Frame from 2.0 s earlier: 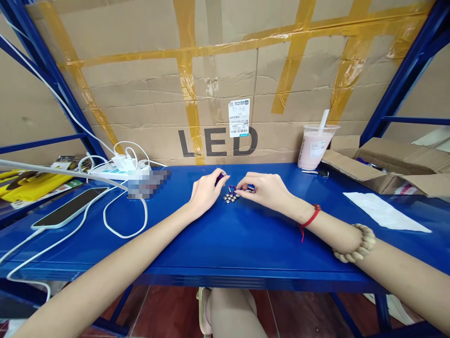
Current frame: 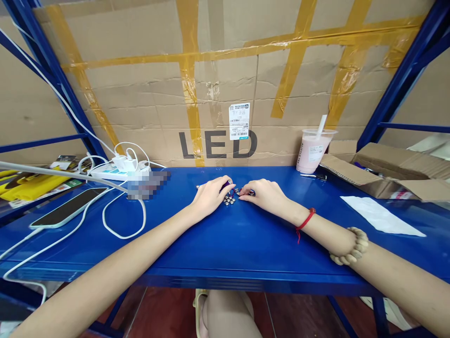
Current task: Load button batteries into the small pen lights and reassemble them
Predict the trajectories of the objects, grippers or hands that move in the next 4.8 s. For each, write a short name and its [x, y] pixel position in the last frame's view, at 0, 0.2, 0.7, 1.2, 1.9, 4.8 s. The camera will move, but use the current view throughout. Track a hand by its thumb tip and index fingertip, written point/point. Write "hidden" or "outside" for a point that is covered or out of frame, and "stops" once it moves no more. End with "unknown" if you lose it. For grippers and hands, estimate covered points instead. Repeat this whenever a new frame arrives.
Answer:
blue pen light body: [226, 185] [228, 186] [229, 187] [229, 188] [219, 182] [213, 177]
left hand: [234, 184]/[233, 188] [236, 186]/[236, 190] [236, 188]/[237, 191] [234, 188]/[238, 189] [227, 181]/[224, 184] [224, 171]/[227, 180]
right hand: [241, 196]/[241, 196] [240, 186]/[239, 186] [235, 186]/[234, 185] [236, 188]/[233, 187] [236, 190]/[235, 191] unknown

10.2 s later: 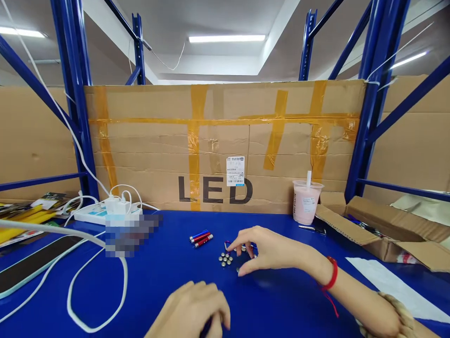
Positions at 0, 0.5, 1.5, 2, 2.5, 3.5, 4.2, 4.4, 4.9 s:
blue pen light body: hidden hidden [217, 245] [213, 234] [227, 240] [220, 231] [216, 230] hidden hidden
silver button battery: [238, 269] [236, 255] [224, 243] hidden hidden hidden hidden hidden hidden
right hand: [240, 274]/[230, 254] [240, 255]/[235, 256] [241, 256]/[233, 252] [244, 256]/[239, 257] [243, 238]/[239, 240] [244, 241]/[237, 234] [249, 249]/[244, 252] stops

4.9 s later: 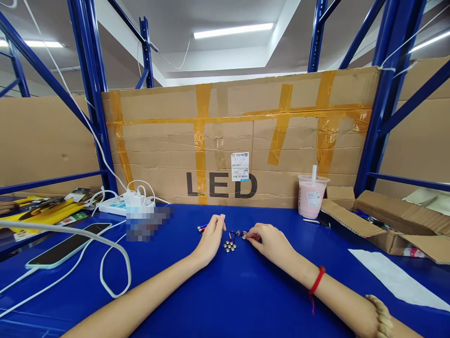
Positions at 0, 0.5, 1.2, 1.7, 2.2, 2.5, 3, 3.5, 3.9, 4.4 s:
blue pen light body: hidden hidden [235, 233] [241, 247] [239, 247] [239, 243] [223, 224] [235, 235] [236, 236] [238, 244]
small silver pen light cap: [245, 237] [243, 238] [243, 230] [248, 246] [246, 245] [244, 239] [231, 219] [241, 233] [242, 235] [244, 244]
left hand: [222, 214]/[224, 229] [229, 214]/[224, 232] [243, 233]/[246, 236] [246, 249]/[250, 257] [244, 247]/[247, 256] [242, 244]/[245, 249] [229, 224]/[232, 223] [239, 236]/[243, 237] [240, 237]/[244, 242] [241, 244]/[244, 250]
right hand: [252, 238]/[247, 240] [249, 238]/[242, 241] [243, 227]/[242, 222] [246, 247]/[250, 249] [246, 243]/[253, 258] [240, 236]/[250, 258] [261, 204]/[259, 221] [242, 234]/[240, 232] [245, 235]/[243, 236] [244, 243]/[246, 245]

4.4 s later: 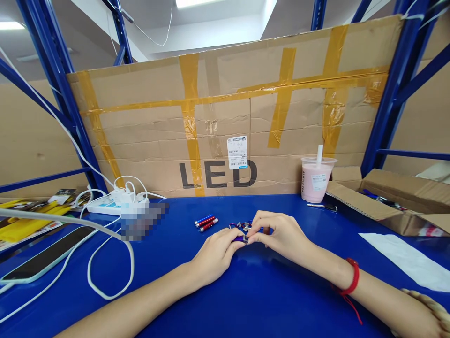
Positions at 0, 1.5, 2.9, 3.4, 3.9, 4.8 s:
blue pen light body: [239, 238] [245, 245] [238, 233] [236, 229] [239, 233] [239, 235]
small silver pen light cap: [246, 238] [250, 245] [244, 231] [241, 227] [245, 232] [244, 234]
left hand: [242, 239]/[247, 244] [247, 250]/[249, 253] [242, 234]/[249, 240] [240, 229]/[245, 234] [244, 236]/[249, 240] [243, 236]/[251, 237]
right hand: [246, 237]/[248, 239] [249, 243]/[253, 251] [240, 231]/[251, 251] [246, 230]/[242, 226] [246, 232]/[246, 232] [241, 237]/[248, 244]

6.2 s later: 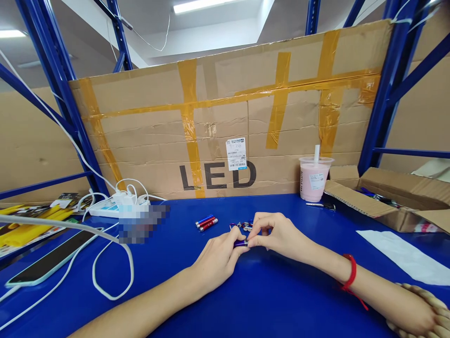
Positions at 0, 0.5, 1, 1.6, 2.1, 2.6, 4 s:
blue pen light body: [240, 243] [242, 239] [245, 239] [246, 239] [245, 242] [243, 241] [240, 230]
small silver pen light cap: [247, 242] [245, 238] [250, 238] [252, 238] [250, 241] [247, 239] [244, 229]
left hand: [244, 246]/[242, 248] [247, 245]/[246, 244] [244, 241]/[250, 237] [245, 240]/[251, 244] [245, 243]/[250, 250] [242, 243]/[249, 247] [240, 232]/[247, 234]
right hand: [245, 243]/[249, 244] [243, 240]/[247, 242] [247, 242]/[251, 239] [250, 241]/[254, 237] [251, 240]/[253, 248] [241, 240]/[256, 257] [248, 231]/[245, 226]

